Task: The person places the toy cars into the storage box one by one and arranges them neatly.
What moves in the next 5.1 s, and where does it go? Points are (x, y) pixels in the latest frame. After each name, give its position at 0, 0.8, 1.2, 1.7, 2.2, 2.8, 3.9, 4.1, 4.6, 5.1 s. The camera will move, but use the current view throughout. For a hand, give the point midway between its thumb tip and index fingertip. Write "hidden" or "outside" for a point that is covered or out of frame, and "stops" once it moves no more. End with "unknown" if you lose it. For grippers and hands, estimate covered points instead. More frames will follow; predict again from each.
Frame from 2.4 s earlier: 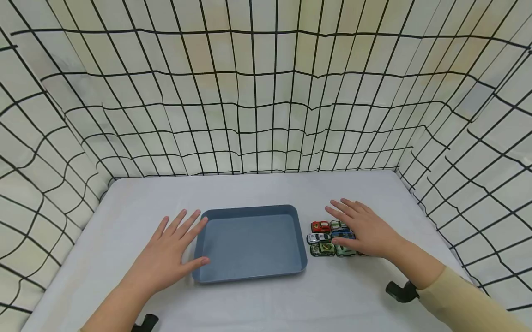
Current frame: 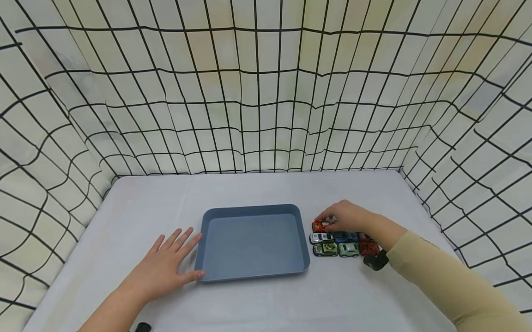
red toy car with white roof markings: (320, 226) (321, 222) (321, 216) (312, 216) (285, 220) (245, 237) (223, 259) stops
right hand: (310, 225) (309, 221) (309, 215) (300, 216) (273, 218) (234, 236) (211, 258) (211, 257) (214, 250) (229, 237)

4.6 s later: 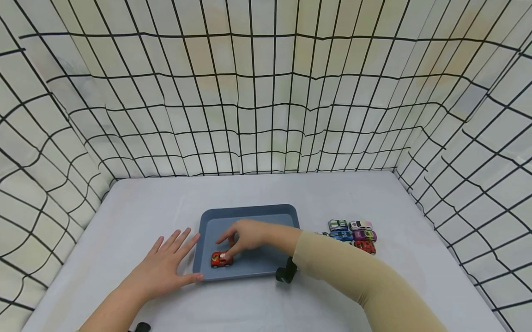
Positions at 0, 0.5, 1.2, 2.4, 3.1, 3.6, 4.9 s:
white and black toy police car: (318, 236) (318, 236) (318, 236) (316, 237) (316, 235) (313, 230) (278, 218)
right hand: (212, 250) (227, 236) (284, 221) (305, 235) (303, 234) (301, 229) (265, 217)

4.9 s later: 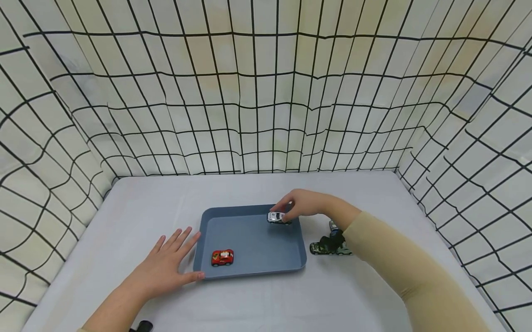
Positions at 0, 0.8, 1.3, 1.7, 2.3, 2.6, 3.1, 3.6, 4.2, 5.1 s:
white and black toy police car: (278, 218) (235, 228) (224, 238) stops
right hand: (266, 217) (223, 227) (214, 235) (212, 236) (211, 233) (216, 227) (240, 217) (279, 220) (305, 232) (310, 248)

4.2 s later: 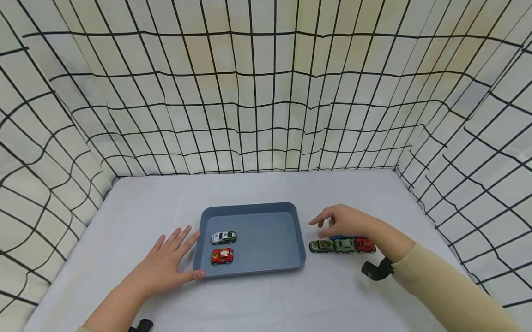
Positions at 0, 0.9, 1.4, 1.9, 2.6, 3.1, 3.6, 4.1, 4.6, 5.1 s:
green camouflage toy car: (322, 246) (321, 243) (320, 236) (319, 224) (285, 214) (251, 218) (233, 218) (227, 221) stops
right hand: (304, 231) (309, 246) (307, 239) (305, 226) (273, 217) (240, 218) (222, 219) (216, 223) (212, 223) (211, 219)

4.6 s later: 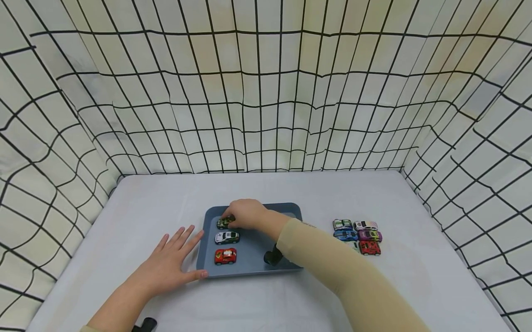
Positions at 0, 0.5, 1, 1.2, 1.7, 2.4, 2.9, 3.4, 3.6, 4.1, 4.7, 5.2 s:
white toy car with green stripes: (343, 224) (343, 224) (343, 224) (343, 224) (343, 224) (343, 224) (342, 223) (342, 222) (342, 222) (341, 216) (331, 213) (304, 220)
right hand: (215, 223) (215, 219) (236, 214) (250, 210) (297, 214) (327, 219) (328, 223) (328, 223) (327, 223) (326, 216) (316, 212) (290, 219)

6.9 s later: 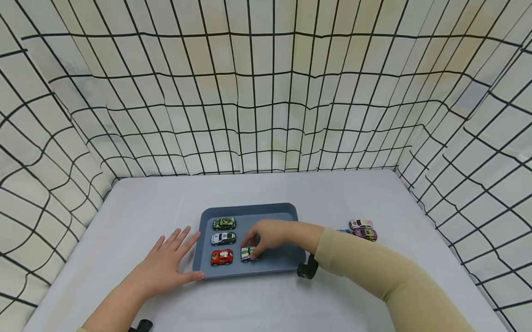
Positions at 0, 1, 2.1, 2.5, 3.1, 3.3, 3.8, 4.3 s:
right hand: (236, 252) (246, 232) (321, 225) (328, 228) (329, 232) (329, 233) (326, 232) (325, 230)

